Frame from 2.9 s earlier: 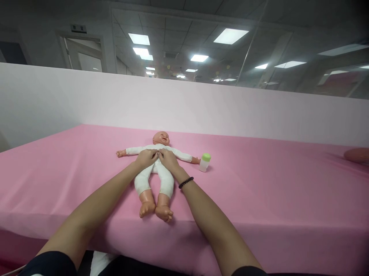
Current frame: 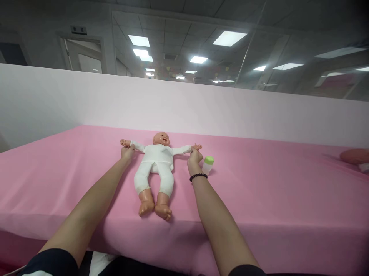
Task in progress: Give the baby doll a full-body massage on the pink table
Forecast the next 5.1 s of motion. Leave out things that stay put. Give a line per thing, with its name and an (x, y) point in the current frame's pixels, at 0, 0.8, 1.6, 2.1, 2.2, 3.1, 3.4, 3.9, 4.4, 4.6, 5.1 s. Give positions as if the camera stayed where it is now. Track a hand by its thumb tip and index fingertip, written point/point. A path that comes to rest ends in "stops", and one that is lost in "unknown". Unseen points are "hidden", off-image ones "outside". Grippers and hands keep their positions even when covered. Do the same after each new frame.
left hand: (135, 145)/(132, 145) (150, 154)/(153, 149) (135, 145)/(129, 142) (147, 156)/(150, 150) (147, 156)/(150, 151) (134, 144)/(128, 143) (149, 153)/(151, 147) (147, 150)/(145, 143) (131, 145)/(127, 144) (143, 144)/(138, 141) (153, 153)/(154, 150)
right hand: (192, 148)/(195, 147) (166, 158)/(163, 152) (192, 150)/(194, 149) (169, 155)/(166, 149) (168, 157)/(163, 153) (191, 151)/(196, 152) (169, 153)/(170, 149) (171, 149)/(174, 145) unknown

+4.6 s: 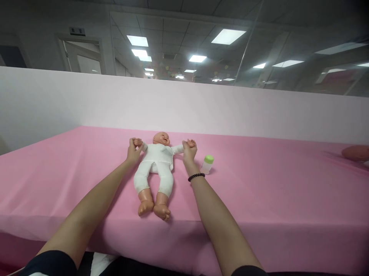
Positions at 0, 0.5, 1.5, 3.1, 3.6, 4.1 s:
left hand: (143, 144)/(137, 141) (153, 153)/(153, 150) (146, 146)/(143, 141) (149, 154)/(154, 149) (137, 142)/(133, 137) (133, 141)/(129, 140)
right hand: (183, 142)/(189, 141) (163, 154)/(163, 154) (171, 143)/(175, 139) (167, 154)/(161, 150) (182, 142)/(190, 138) (186, 143)/(193, 140)

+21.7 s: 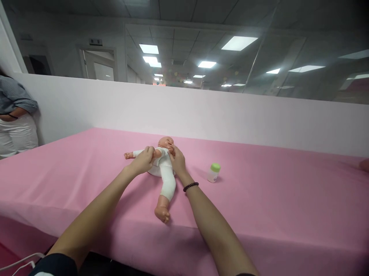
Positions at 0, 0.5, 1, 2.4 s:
left hand: (152, 158)/(154, 156) (152, 159)/(153, 159) (132, 174)/(126, 177) (133, 198)/(129, 194)
right hand: (169, 152)/(169, 145) (169, 157)/(165, 147) (197, 148)/(201, 144) (201, 156)/(203, 154)

